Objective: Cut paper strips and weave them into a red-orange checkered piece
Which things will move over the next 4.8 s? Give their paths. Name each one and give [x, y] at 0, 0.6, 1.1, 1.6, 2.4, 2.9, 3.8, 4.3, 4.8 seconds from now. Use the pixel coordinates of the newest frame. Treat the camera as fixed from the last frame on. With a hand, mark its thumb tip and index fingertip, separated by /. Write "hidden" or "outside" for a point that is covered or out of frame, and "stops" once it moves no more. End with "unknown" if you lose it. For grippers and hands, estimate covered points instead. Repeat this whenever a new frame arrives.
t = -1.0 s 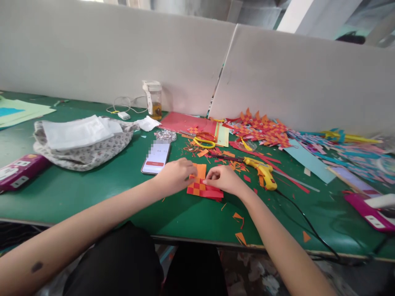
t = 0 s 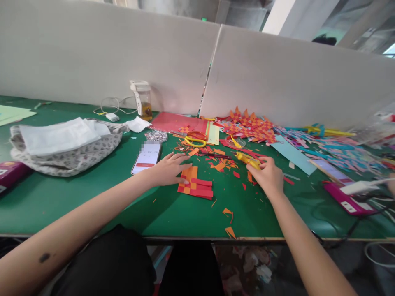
yellow hot glue gun: [251, 162] [253, 146] [222, 150] [220, 150] [207, 158] [207, 158] [210, 153] [207, 156] [205, 155]
left hand: [189, 183]/[192, 166] [188, 182]/[192, 168] [187, 181]/[193, 175] [187, 180]/[192, 160] [184, 183]/[189, 183] stops
right hand: [248, 165]/[259, 160] [251, 151]/[264, 143] [221, 157]/[228, 146] [220, 158]/[228, 146] [212, 165]/[216, 156] [212, 164]/[215, 157] [214, 162]/[219, 155] [212, 164]/[215, 157] [212, 164]/[214, 158]

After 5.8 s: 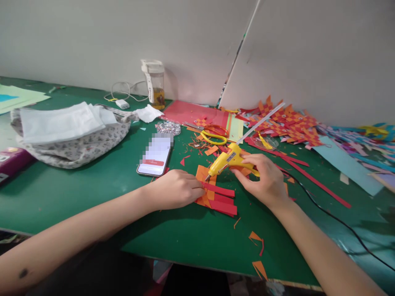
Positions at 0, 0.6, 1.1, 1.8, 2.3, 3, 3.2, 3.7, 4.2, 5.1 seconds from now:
yellow hot glue gun: [231, 158] [233, 158] [229, 159] [235, 157] [239, 155] [246, 152] [247, 152] [247, 151] [247, 151] [276, 144]
left hand: [201, 193]/[202, 194] [201, 193]/[202, 193] [201, 193]/[202, 193] [201, 193]/[201, 194] [201, 193]/[202, 194] [204, 185]/[206, 173] [205, 185]/[206, 174] [203, 184]/[203, 184] [204, 185]/[204, 185] [234, 200]/[218, 188]
right hand: [237, 171]/[242, 163] [237, 171]/[243, 164] [236, 170]/[243, 164] [238, 169]/[247, 161] [240, 167]/[251, 158] [245, 159]/[259, 154] [245, 160]/[259, 154] [246, 159]/[261, 153] [246, 160]/[261, 154] [273, 154]/[294, 153]

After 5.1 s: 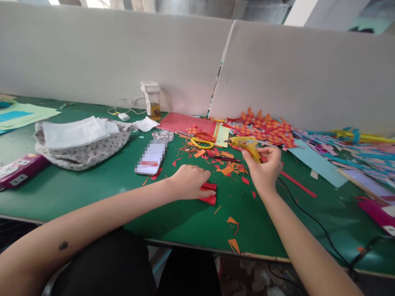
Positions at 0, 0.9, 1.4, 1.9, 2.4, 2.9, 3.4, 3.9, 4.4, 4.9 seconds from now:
yellow hot glue gun: [247, 145] [248, 143] [250, 143] [242, 146] [221, 160] [218, 161] [219, 159] [217, 162] stops
left hand: [214, 190]/[202, 181] [200, 140]/[195, 144] [223, 195]/[210, 184] [201, 174]/[199, 176] [191, 172]/[190, 174] stops
right hand: [245, 152]/[260, 151] [244, 154]/[261, 151] [246, 152]/[263, 150] [240, 158]/[256, 153] [226, 169]/[234, 163] [225, 168]/[234, 169] [226, 168]/[236, 172] [224, 169]/[235, 173] stops

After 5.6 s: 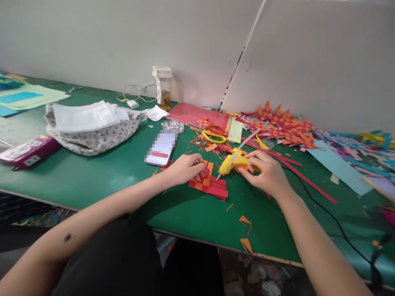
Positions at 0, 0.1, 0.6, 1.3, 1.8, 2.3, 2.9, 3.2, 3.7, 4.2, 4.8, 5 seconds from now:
yellow hot glue gun: [235, 160] [238, 156] [247, 150] [250, 148] [238, 157] [228, 164] [227, 164] [230, 161] [227, 164] [225, 164] [227, 163] [225, 166]
left hand: [206, 164]/[202, 170] [208, 159]/[203, 171] [212, 181]/[206, 185] [217, 197]/[210, 181] [201, 183]/[200, 185] stops
right hand: [241, 168]/[254, 173] [244, 166]/[258, 172] [249, 158]/[265, 167] [252, 157]/[268, 167] [243, 167]/[265, 173] [237, 171]/[257, 177] [236, 171]/[256, 179] [237, 171]/[259, 178] [236, 172]/[256, 178] [233, 172]/[253, 179] stops

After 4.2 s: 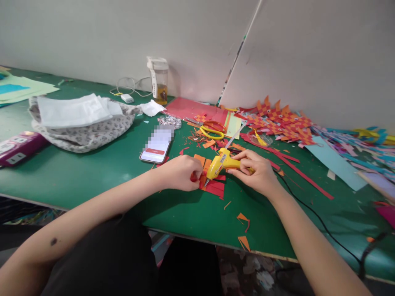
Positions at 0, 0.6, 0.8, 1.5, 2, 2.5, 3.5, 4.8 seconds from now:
yellow hot glue gun: [223, 161] [226, 160] [223, 163] [225, 163] [237, 152] [240, 148] [248, 145] [265, 135]
red-orange woven paper piece: [204, 178] [204, 178] [204, 178] [204, 179] [204, 178] [205, 178] [205, 176] [209, 166]
left hand: [196, 182]/[195, 183] [195, 181]/[195, 183] [196, 182]/[195, 183] [197, 181]/[195, 183] [203, 180]/[197, 181] [207, 185]/[196, 180] [226, 200]/[207, 195] [209, 185]/[205, 187]
right hand: [232, 169]/[252, 176] [232, 169]/[253, 176] [231, 171]/[251, 177] [233, 170]/[254, 177] [242, 162]/[262, 168] [244, 158]/[264, 167] [249, 154]/[268, 163] [256, 147]/[263, 164]

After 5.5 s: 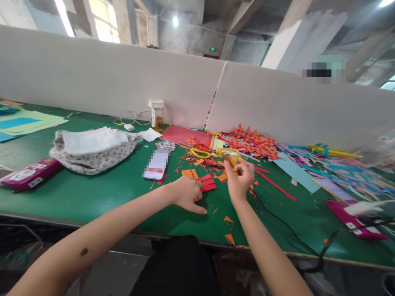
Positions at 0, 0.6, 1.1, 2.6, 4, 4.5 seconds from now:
yellow hot glue gun: [230, 155] [229, 156] [212, 156] [221, 163] [250, 161] [247, 161]
left hand: [206, 213]/[191, 203] [217, 181]/[216, 180] [222, 160]/[221, 161] [231, 170]/[224, 176] [205, 192]/[202, 179] [194, 182]/[194, 184]
right hand: [228, 163]/[235, 173] [225, 164]/[233, 173] [223, 169]/[229, 163] [247, 159]/[241, 160] [242, 161]/[242, 162] [238, 161]/[239, 163]

